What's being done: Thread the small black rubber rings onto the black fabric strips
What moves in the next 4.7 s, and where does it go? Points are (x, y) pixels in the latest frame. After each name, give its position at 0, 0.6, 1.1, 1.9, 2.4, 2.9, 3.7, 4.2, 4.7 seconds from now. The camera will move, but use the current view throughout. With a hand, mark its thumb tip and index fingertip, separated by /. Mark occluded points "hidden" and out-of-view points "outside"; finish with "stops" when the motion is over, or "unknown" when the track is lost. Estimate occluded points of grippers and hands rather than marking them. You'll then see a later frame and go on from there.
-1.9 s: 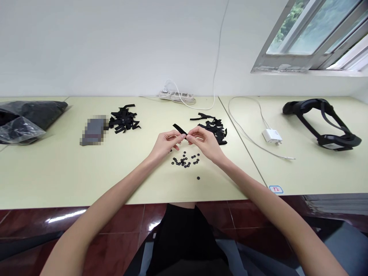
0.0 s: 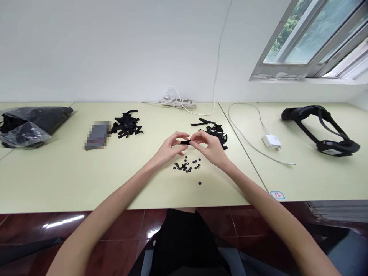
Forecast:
black fabric strip: (185, 143) (188, 141) (189, 139) (131, 121) hidden hidden hidden hidden hidden
black fabric strip: hidden hidden hidden (213, 129) (203, 133) (187, 143) (178, 136) (180, 140) (180, 140)
left hand: (191, 145)/(190, 139) (188, 139)/(185, 140) (188, 140)/(184, 139) (131, 124)/(130, 121) (169, 128)/(167, 125) (189, 148)/(189, 141) (182, 138)/(185, 134) (183, 143)/(187, 130) (183, 143)/(186, 129)
right hand: (189, 141)/(192, 142) (190, 140)/(192, 139) (194, 136)/(195, 136) (216, 130)/(214, 129) (203, 134)/(204, 136) (194, 142)/(192, 143) (189, 162)/(187, 163) (182, 163)/(184, 166) (180, 167)/(181, 168)

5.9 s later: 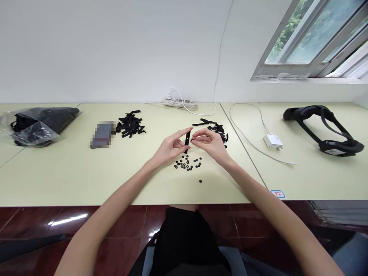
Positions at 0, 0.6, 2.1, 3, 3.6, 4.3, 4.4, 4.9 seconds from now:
small black rubber ring: hidden hidden hidden hidden hidden (196, 160) (196, 160) (190, 144)
left hand: (193, 147)/(194, 128) (194, 148)/(197, 129) (191, 141)/(189, 142) (193, 139)/(191, 145) (190, 142)/(187, 149) (189, 145)/(184, 150) (189, 145)/(184, 150) (191, 146)/(187, 150)
right hand: (191, 141)/(194, 138) (190, 142)/(193, 136) (190, 141)/(191, 141) (197, 140)/(192, 144) (194, 145)/(187, 146) (200, 163)/(200, 165) (201, 163)/(200, 165) (191, 144)/(192, 146)

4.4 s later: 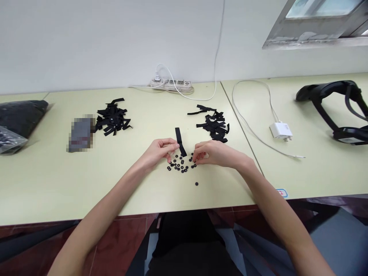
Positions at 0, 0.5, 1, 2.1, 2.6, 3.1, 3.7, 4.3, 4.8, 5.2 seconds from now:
small black rubber ring: (191, 159) (183, 146) (184, 143) (184, 146) hidden hidden (177, 143) (179, 143) (180, 143) (183, 137)
left hand: (182, 146)/(177, 151) (184, 147)/(180, 150) (183, 146)/(179, 148) (186, 147)/(182, 149) (186, 148)/(184, 149) (184, 143)/(182, 148) (180, 138)/(177, 141) (183, 144)/(182, 144) (180, 138)/(178, 138) (178, 138)/(174, 135)
right hand: (197, 162)/(196, 165) (184, 147)/(186, 148) (183, 143)/(186, 146) (181, 149)/(185, 145) (181, 150)/(185, 148) (182, 145)/(183, 146) (183, 143)/(183, 143) (183, 143)/(186, 145) (182, 145)/(185, 142) (188, 137)/(190, 134)

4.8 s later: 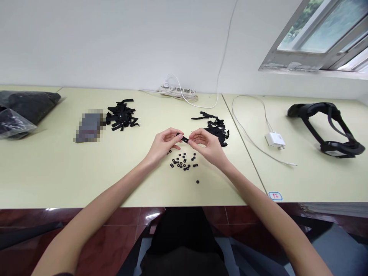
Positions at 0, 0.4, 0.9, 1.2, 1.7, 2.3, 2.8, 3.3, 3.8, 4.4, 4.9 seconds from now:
black fabric strip: (185, 140) (187, 136) (124, 110) hidden hidden hidden hidden hidden hidden hidden hidden
black fabric strip: hidden hidden hidden hidden hidden (211, 126) (225, 120) (189, 140) (187, 137) (178, 132) (179, 135)
left hand: (186, 135)/(184, 136) (184, 135)/(180, 134) (123, 114)/(126, 120) (113, 113)/(121, 121) (141, 114)/(141, 108) (178, 139)/(186, 141) (178, 138)/(185, 140) (188, 140)/(186, 137) (185, 134)/(181, 135) (179, 130)/(168, 129) (182, 133)/(182, 132)
right hand: (187, 142)/(190, 140) (193, 135)/(195, 134) (197, 139)/(193, 139) (213, 130)/(208, 130) (219, 126)/(220, 130) (210, 129)/(213, 131) (225, 120)/(226, 117) (191, 143)/(194, 140) (192, 138)/(193, 140) (184, 154)/(185, 158) (186, 153)/(188, 155)

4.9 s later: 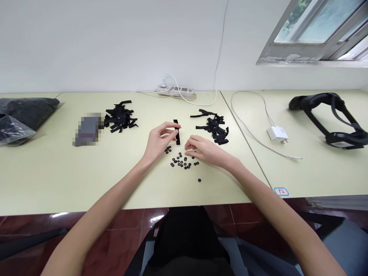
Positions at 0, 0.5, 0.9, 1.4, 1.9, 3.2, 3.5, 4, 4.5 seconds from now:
black fabric strip: (177, 133) (178, 131) (180, 132) (186, 136) (188, 139) (185, 138) (186, 140) (185, 145) (188, 143)
small black rubber ring: hidden (187, 150) (187, 145) (188, 139) (187, 137) hidden hidden hidden hidden
small black rubber ring: hidden hidden hidden hidden hidden (185, 159) (187, 150) (188, 145) (190, 145)
left hand: (180, 131)/(180, 130) (182, 134)/(182, 127) (184, 136)/(184, 129) (190, 143)/(191, 130) (190, 145)/(195, 131) (182, 137)/(184, 137) (180, 138)/(184, 140) (180, 144)/(185, 144) (183, 147)/(187, 147)
right hand: (186, 151)/(188, 153) (188, 151)/(189, 154) (188, 145)/(189, 151) (188, 139)/(189, 139) (186, 138)/(190, 138) (186, 157)/(185, 160) (185, 150)/(187, 151) (187, 142)/(187, 143) (190, 146)/(192, 142)

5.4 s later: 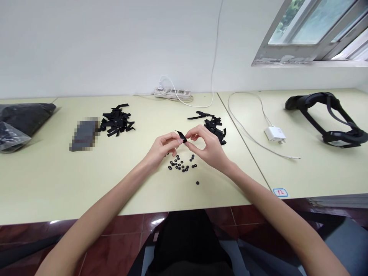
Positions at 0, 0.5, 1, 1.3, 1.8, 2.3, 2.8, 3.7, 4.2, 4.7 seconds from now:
left hand: (185, 140)/(179, 146) (185, 141)/(178, 148) (180, 134)/(181, 138) (191, 145)/(185, 144) (181, 141)/(182, 138) (180, 135)/(176, 135) unknown
right hand: (186, 143)/(185, 142) (185, 143)/(183, 144) (189, 137)/(189, 139) (187, 136)/(188, 138) (187, 136)/(188, 137) (187, 138)/(187, 137) (188, 142)/(184, 143) (203, 132)/(199, 131) (210, 128)/(208, 128) (209, 125)/(209, 124)

